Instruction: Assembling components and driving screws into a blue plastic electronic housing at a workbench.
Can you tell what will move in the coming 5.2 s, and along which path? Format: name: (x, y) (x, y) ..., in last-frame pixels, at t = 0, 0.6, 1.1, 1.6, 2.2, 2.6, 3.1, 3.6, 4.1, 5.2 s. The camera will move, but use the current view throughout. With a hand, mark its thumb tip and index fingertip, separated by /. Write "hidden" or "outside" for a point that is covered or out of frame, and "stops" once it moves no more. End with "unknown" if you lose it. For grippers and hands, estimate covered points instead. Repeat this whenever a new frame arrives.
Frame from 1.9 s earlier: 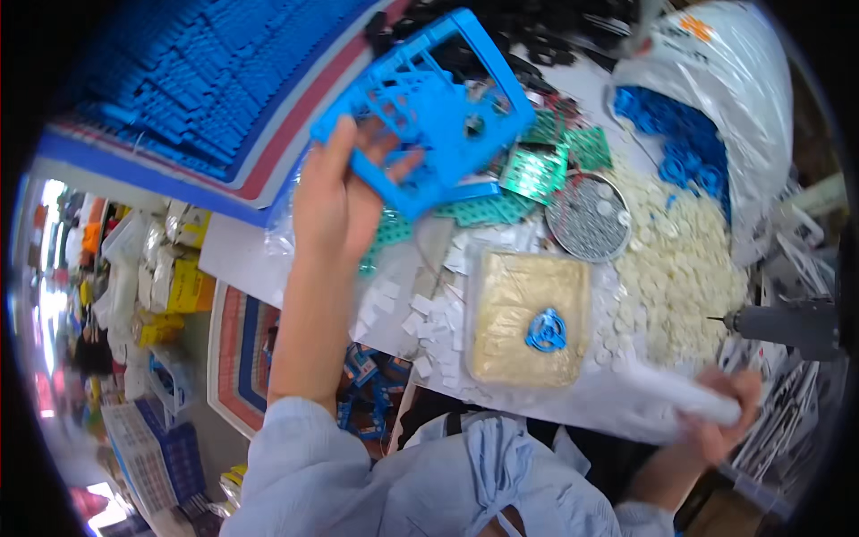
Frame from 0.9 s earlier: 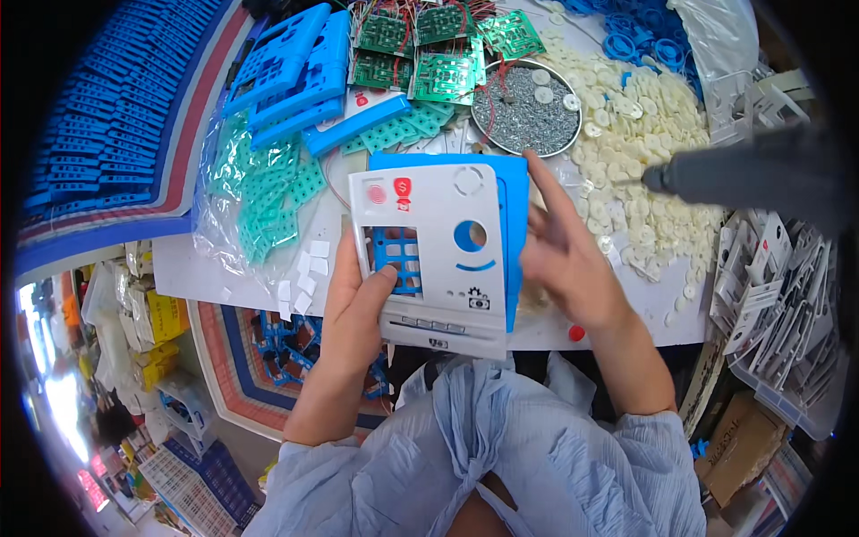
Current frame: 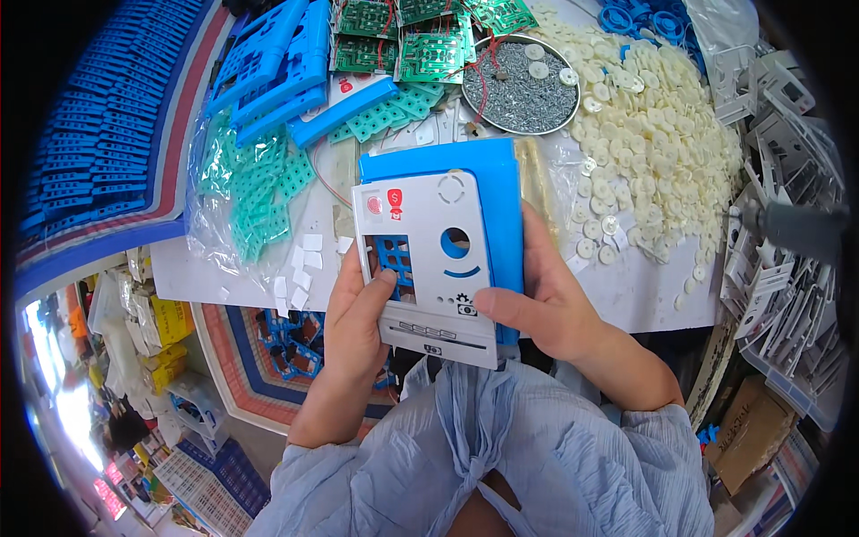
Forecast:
blue plastic housing: (463, 222) (454, 219) (430, 222) (409, 202) (403, 188) (415, 183) (417, 216) (421, 244) (454, 178) (485, 223)
white printed faceplate: (425, 266) (417, 261) (394, 266) (380, 248) (383, 227) (405, 238) (390, 275) (399, 287) (427, 239) (469, 266)
left hand: (389, 272)/(386, 221) (373, 285)/(351, 225) (340, 272)/(309, 226) (318, 264)/(288, 215) (342, 259)/(316, 228) (363, 274)/(355, 215) (330, 270)/(342, 222) (376, 253)/(324, 181) (260, 251)/(292, 183) (424, 233)/(431, 187)
right hand: (474, 301)/(476, 192) (477, 288)/(472, 195) (455, 310)/(447, 211) (461, 335)/(440, 213) (470, 293)/(457, 216) (475, 281)/(461, 218) (448, 309)/(482, 265) (442, 321)/(469, 274) (491, 289)/(507, 245) (527, 268)/(528, 197)

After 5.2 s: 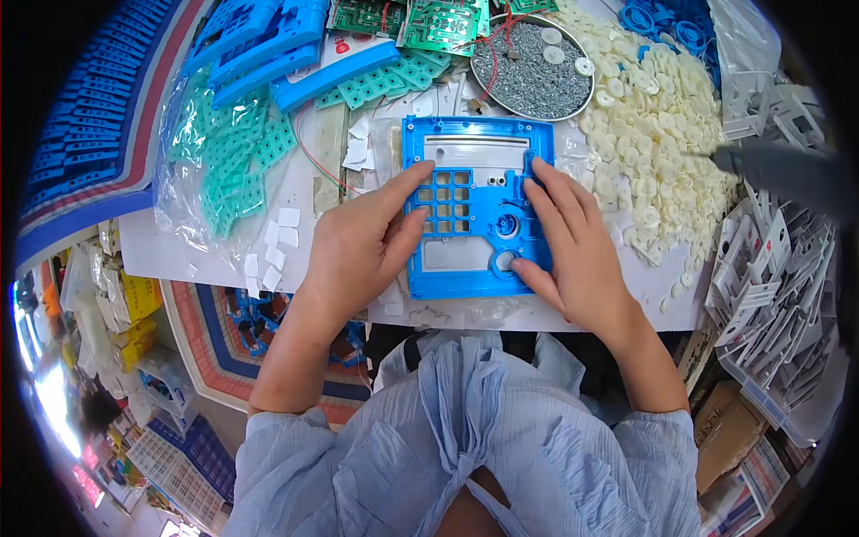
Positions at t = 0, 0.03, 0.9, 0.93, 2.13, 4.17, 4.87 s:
blue plastic housing: (479, 208) (476, 208) (469, 200) stops
gray electric screwdriver: (789, 170) (789, 170) (789, 170) (789, 170) (789, 170) (789, 170) (757, 207)
small white plastic disc: hidden hidden hidden hidden (523, 313) hidden (498, 213)
left hand: (412, 214)/(425, 165) (412, 215)/(423, 166) (445, 262)/(475, 226) (446, 259)/(477, 223) (517, 316)/(500, 335) (479, 240)/(497, 216) (550, 61)/(529, 60)
right hand: (519, 259)/(528, 184) (516, 258)/(525, 183) (594, 168)/(597, 155) (593, 169)/(596, 157) (531, 310)/(499, 278) unknown

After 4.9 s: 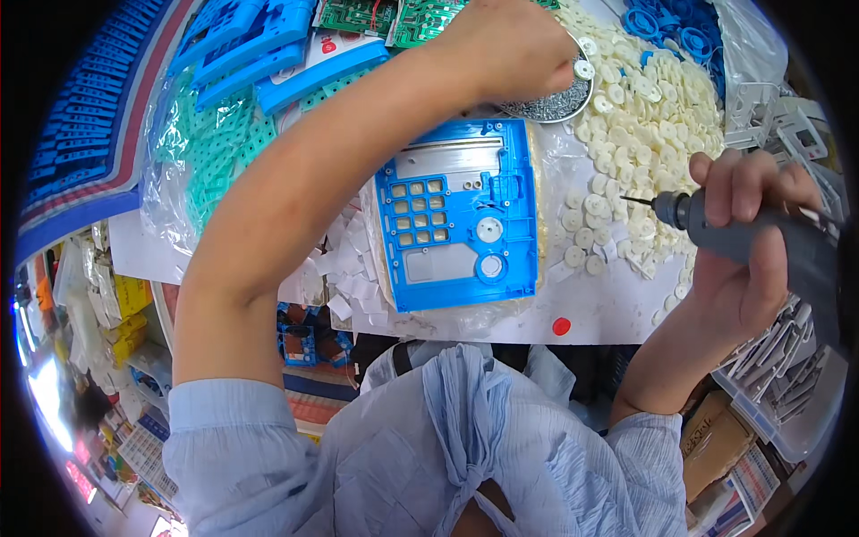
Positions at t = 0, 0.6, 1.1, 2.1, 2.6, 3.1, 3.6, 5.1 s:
blue plastic housing: (456, 215) (456, 215) (465, 205) (468, 199) (458, 214) stops
gray electric screwdriver: (765, 242) (733, 363) (708, 310) (650, 368) (791, 247) (795, 263) stops
green rubber keypad: hidden hidden hidden hidden hidden hidden (235, 151) (414, 213)
left hand: (553, 67)/(531, 65) (491, 280)/(503, 275) (473, 286)/(489, 244) (478, 269)/(479, 259) (332, 201)/(323, 179) (277, 158)/(264, 145) (259, 147)/(253, 147) (406, 239)/(390, 192)
right hand: (764, 268)/(780, 165) (657, 453)/(706, 352) (635, 336)/(661, 246) (479, 301)/(523, 274) (801, 257)/(814, 162) (752, 339)/(789, 296) (654, 313)/(687, 273) (509, 187)/(466, 192)

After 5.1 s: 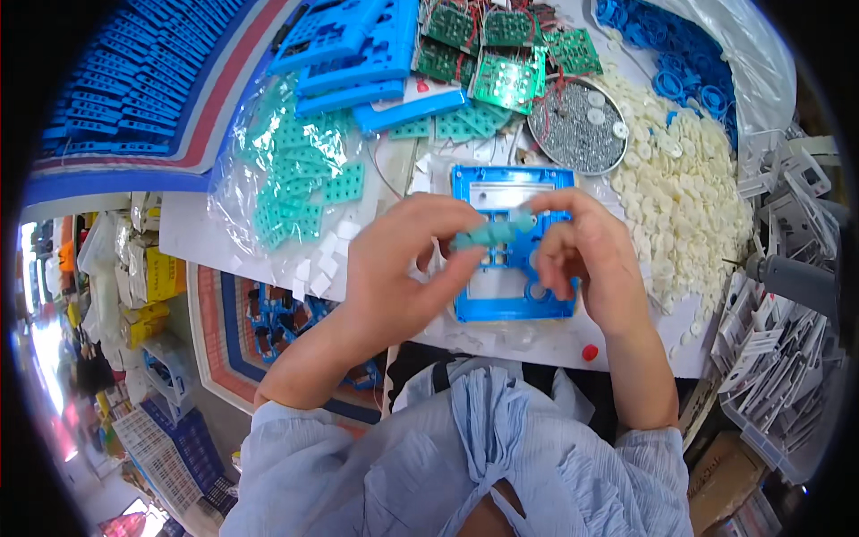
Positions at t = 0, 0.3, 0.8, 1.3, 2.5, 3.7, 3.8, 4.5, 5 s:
brown circuit board with wires: hidden hidden hidden hidden (461, 15) (419, 198) (398, 186) (357, 213) (520, 345)
left hand: (479, 255)/(472, 215) (436, 285)/(439, 257) (449, 288)/(465, 271) (448, 284)/(465, 266) (440, 30)/(456, 16) (395, 221)/(415, 190) (367, 214)/(394, 177) (312, 225)/(388, 186) (493, 368)/(500, 331)
right hand: (564, 219)/(529, 222) (510, 244)/(499, 215) (492, 234)/(477, 210) (493, 333)/(484, 245) (578, 200)/(572, 177) (539, 177)/(516, 185) (565, 173)/(544, 176) (571, 330)/(573, 232) (555, 396)/(557, 319)

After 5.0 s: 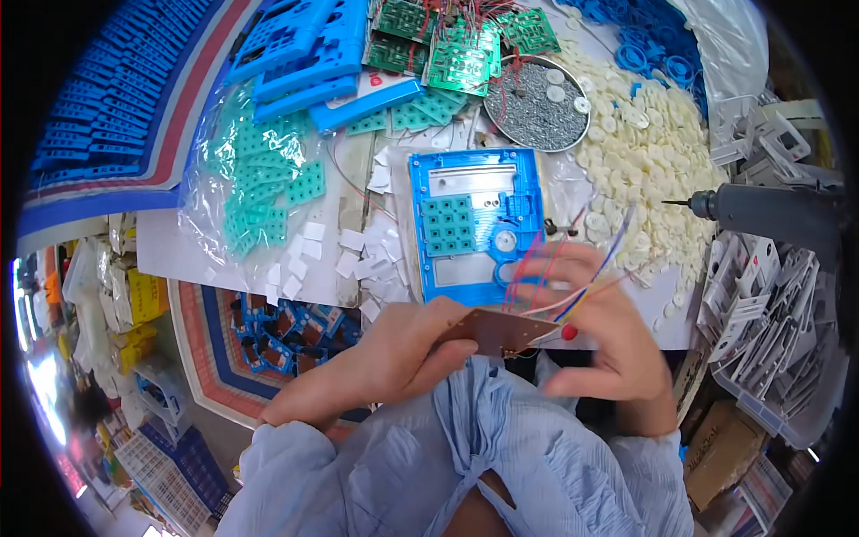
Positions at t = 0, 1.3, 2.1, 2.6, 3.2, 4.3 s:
gray electric screwdriver: (778, 215) (778, 215) (778, 215) (778, 215) (778, 215) (689, 305)
brown circuit board with wires: (494, 330) (458, 223) (453, 213) (459, 221) stops
left hand: (468, 355)/(472, 317) (432, 379)/(443, 313) (453, 327)/(455, 255) (525, 105)/(525, 109) (544, 100)/(522, 92) (486, 296)/(481, 271)
right hand: (533, 380)/(529, 301) (461, 209)/(467, 188) (471, 317)/(474, 240) (461, 318)/(469, 247) (462, 313)/(468, 245) (681, 424)/(694, 315)

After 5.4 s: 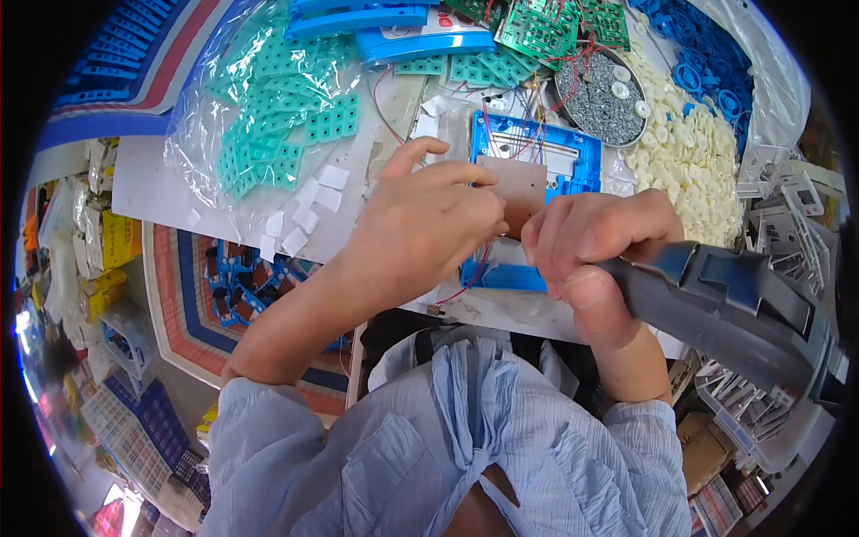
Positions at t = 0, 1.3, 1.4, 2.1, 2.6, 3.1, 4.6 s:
blue plastic housing: (537, 195) (537, 195) (537, 195) (537, 195) (537, 195) (523, 212) (533, 206)
gray electric screwdriver: (705, 306) (719, 236) (718, 236) (743, 270) (714, 247) (687, 182) (791, 240)
left hand: (483, 225)/(507, 198) (586, 84)/(582, 85) (589, 85)/(584, 86) (491, 222)/(485, 209) (485, 216)/(475, 205) (489, 262)/(481, 214) (478, 271)/(475, 262)
right hand: (552, 289)/(592, 240) (575, 185)/(608, 175) (568, 185)/(604, 176) (701, 319)/(674, 208) (643, 279)/(615, 172) (533, 151)/(555, 135) (762, 314)/(819, 277)

